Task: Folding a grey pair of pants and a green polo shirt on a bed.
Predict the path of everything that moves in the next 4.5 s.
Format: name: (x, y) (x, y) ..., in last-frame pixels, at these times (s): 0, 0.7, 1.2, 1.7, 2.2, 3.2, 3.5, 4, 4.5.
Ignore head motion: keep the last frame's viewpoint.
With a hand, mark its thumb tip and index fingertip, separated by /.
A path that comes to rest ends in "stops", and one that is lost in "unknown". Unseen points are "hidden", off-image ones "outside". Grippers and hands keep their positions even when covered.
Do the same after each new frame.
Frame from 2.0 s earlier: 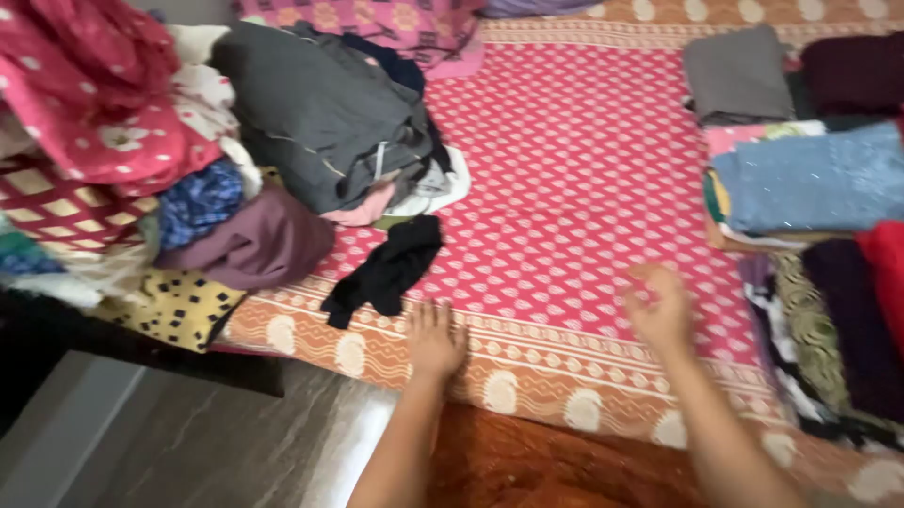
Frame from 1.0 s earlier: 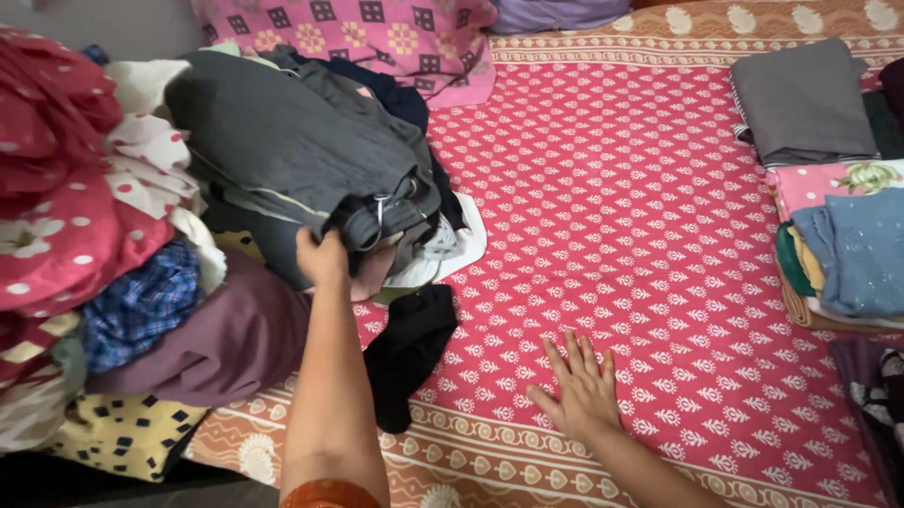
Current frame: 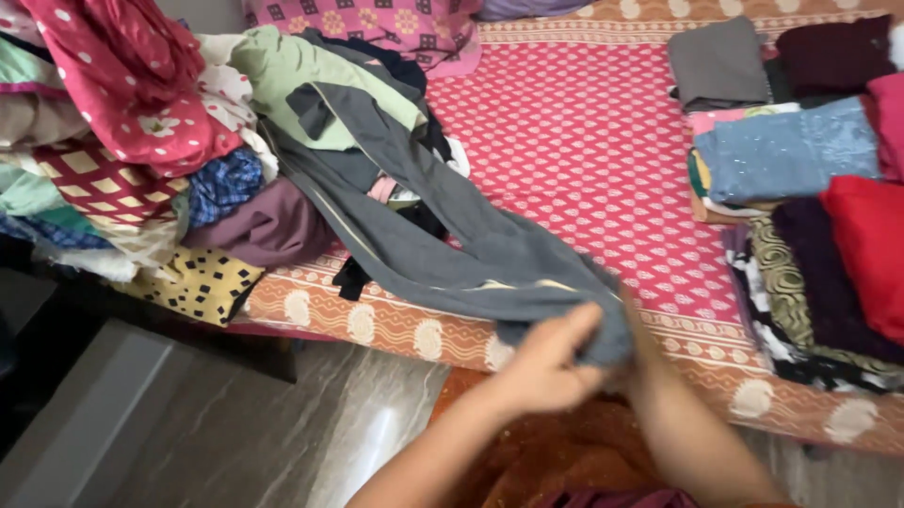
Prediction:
grey pants with cream side stripe: (473, 257) (502, 264) (508, 263) (512, 256) (510, 242) (514, 243) (509, 242) (502, 243) (519, 248)
left hand: (611, 366)/(606, 332) (439, 331)/(447, 307) (465, 338)/(480, 304) (475, 263)/(472, 253) (451, 273)/(445, 263) (494, 293)/(479, 251) (475, 308)/(472, 287) (474, 295)/(470, 284) (475, 201)/(460, 188)
right hand: (638, 271)/(643, 266) (656, 316)/(657, 288) (638, 341)/(632, 304) (556, 370)/(558, 354) (642, 339)/(650, 324) (671, 333)/(673, 312) (646, 344)/(657, 320) (570, 326)/(574, 305) (642, 321)/(565, 289)

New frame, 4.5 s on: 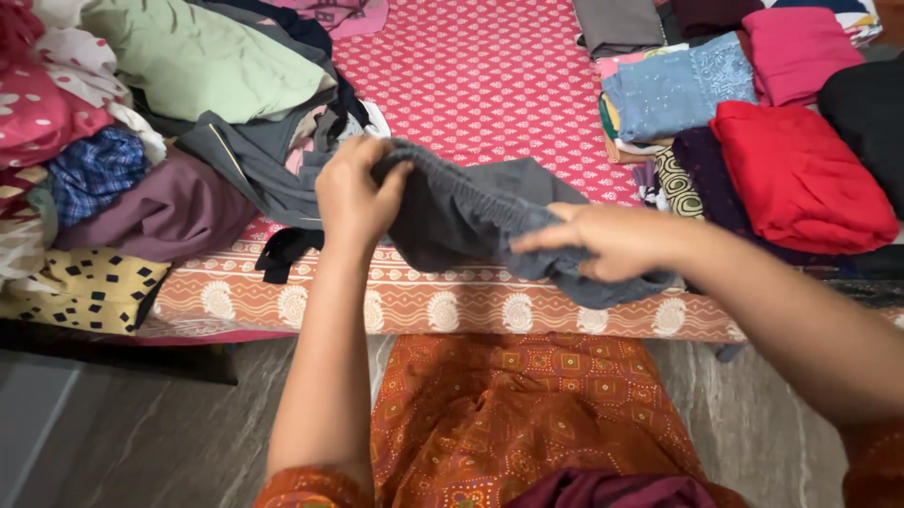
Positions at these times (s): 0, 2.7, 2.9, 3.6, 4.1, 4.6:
grey pants with cream side stripe: (459, 212) (467, 188) (435, 243) (418, 239) (422, 251) (417, 252)
left hand: (408, 167)/(390, 155) (191, 226)/(169, 204) (251, 274)/(234, 267) (212, 260)/(155, 261) (503, 259)/(489, 229) (512, 265)/(487, 235)
right hand: (587, 271)/(511, 248) (764, 180)/(774, 144) (667, 239)/(679, 213) (663, 234)/(678, 193) (542, 269)/(555, 270) (533, 278)/(553, 274)

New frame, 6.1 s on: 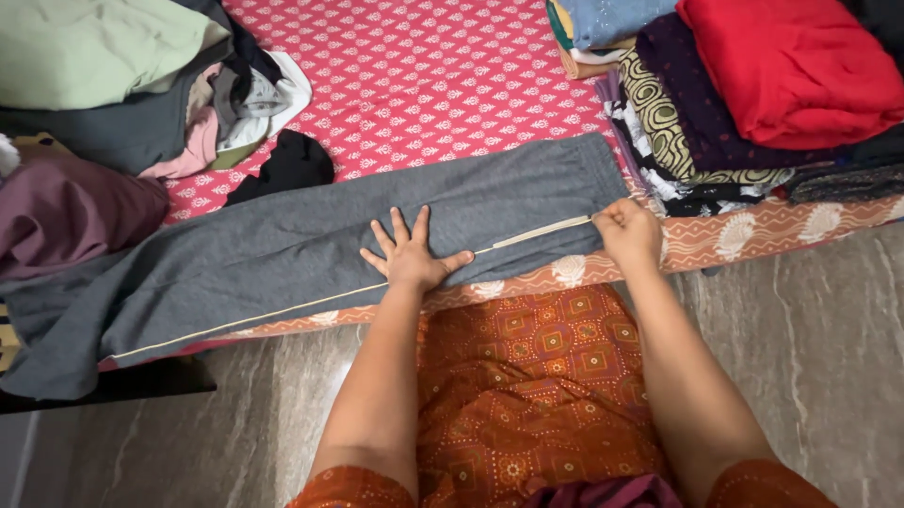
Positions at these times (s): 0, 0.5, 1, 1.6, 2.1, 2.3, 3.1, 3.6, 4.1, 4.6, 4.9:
grey pants with cream side stripe: (346, 247) (349, 238) (331, 238) (321, 240) (321, 240) (322, 240) (319, 247) (324, 250) (350, 242) (369, 245) (389, 251)
left hand: (474, 264)/(423, 209) (475, 291)/(451, 242) (420, 217)/(412, 227) (418, 220)/(412, 231) (443, 234)/(416, 232) (442, 233)/(413, 229) (440, 237)/(414, 229) (443, 300)/(441, 274) (280, 301)/(254, 322) (187, 323)/(178, 332) (119, 332)/(130, 319)
right hand: (600, 218)/(605, 218) (609, 250)/(591, 193) (576, 150)/(585, 129) (447, 212)/(454, 203) (476, 194)/(480, 188) (535, 160)/(539, 160) (587, 184)/(608, 179) (593, 211)/(583, 189) (612, 206)/(638, 197) (632, 226)/(654, 212) (523, 215)/(526, 188)

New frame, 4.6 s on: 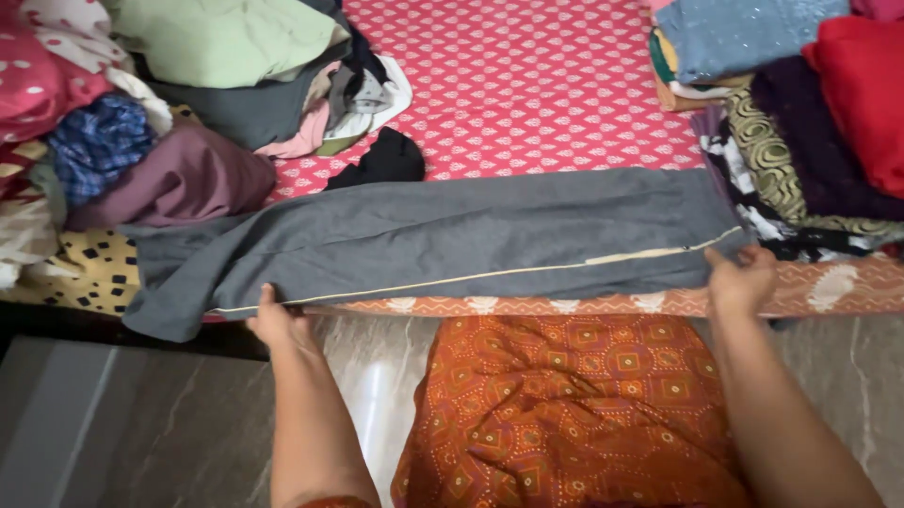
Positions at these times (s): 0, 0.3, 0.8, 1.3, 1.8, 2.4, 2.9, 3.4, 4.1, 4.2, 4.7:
grey pants with cream side stripe: (445, 237) (455, 246) (420, 231) (465, 192) (523, 233) (559, 207) (575, 219) (570, 224) (566, 221) (569, 218) (554, 224)
left hand: (270, 286)/(259, 293) (212, 285)/(220, 275) (223, 262)/(199, 243) (426, 260)/(446, 204) (471, 301)/(471, 274) (415, 273)/(410, 249) (421, 283)/(417, 257) (429, 303)/(430, 275) (461, 254)/(445, 228) (480, 248)/(455, 215) (482, 225)/(457, 191)
right hand: (711, 253)/(737, 241) (608, 225)/(617, 199) (286, 265)/(268, 252) (491, 84)/(430, 108) (559, 241)/(588, 207) (677, 173)/(680, 109) (501, 192)/(502, 179) (425, 164)/(427, 156) (470, 185)/(475, 175) (472, 174)/(481, 168) (530, 204)/(548, 167)

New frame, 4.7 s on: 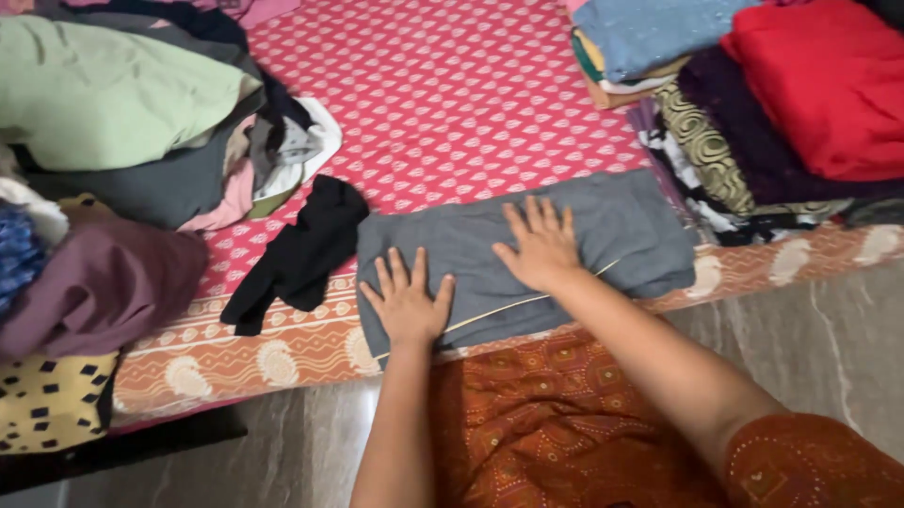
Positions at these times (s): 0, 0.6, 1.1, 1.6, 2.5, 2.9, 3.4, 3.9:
grey pants with cream side stripe: (525, 262) (507, 263) (508, 266) (511, 267) (490, 274) (469, 272) (473, 279) (524, 265)
left hand: (451, 278)/(418, 245) (448, 282)/(412, 253) (492, 297)/(442, 242) (492, 296)/(439, 242) (537, 242)/(533, 235) (509, 257)/(496, 253) (509, 255)/(461, 246) (536, 253)/(527, 228)
right hand: (497, 246)/(507, 203) (602, 232)/(606, 183) (642, 239)/(646, 180) (583, 251)/(598, 211) (600, 248)/(615, 204) (521, 314)/(524, 271) (559, 279)/(555, 268) (589, 253)/(620, 209)

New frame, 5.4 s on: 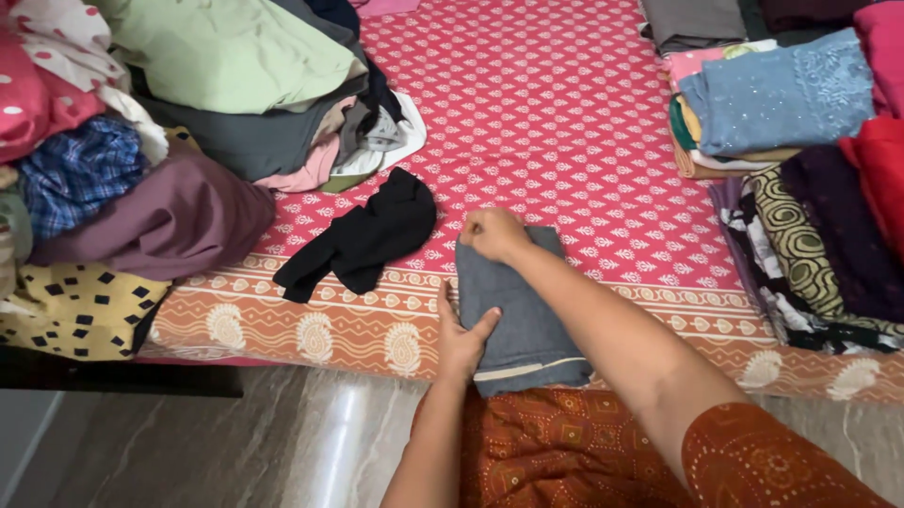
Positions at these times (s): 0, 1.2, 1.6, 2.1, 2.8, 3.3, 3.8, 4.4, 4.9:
grey pants with cream side stripe: (520, 310) (527, 306) (523, 303) (520, 309) (513, 292) (513, 299) (536, 309) (606, 284) (618, 187)
left hand: (497, 311)/(446, 281) (497, 310)/(463, 280) (526, 236)/(495, 207) (532, 226)/(533, 214) (508, 316)/(495, 277) (499, 293)/(447, 274) (494, 281)/(487, 285) (544, 267)/(567, 264) (568, 168)/(580, 176)
right hand: (460, 238)/(466, 231) (575, 240)/(576, 239) (560, 366)/(578, 342) (565, 388)/(567, 373) (513, 311)/(516, 269) (528, 263)/(560, 232) (586, 313)/(564, 311) (755, 321)/(674, 292) (650, 220)/(643, 214)

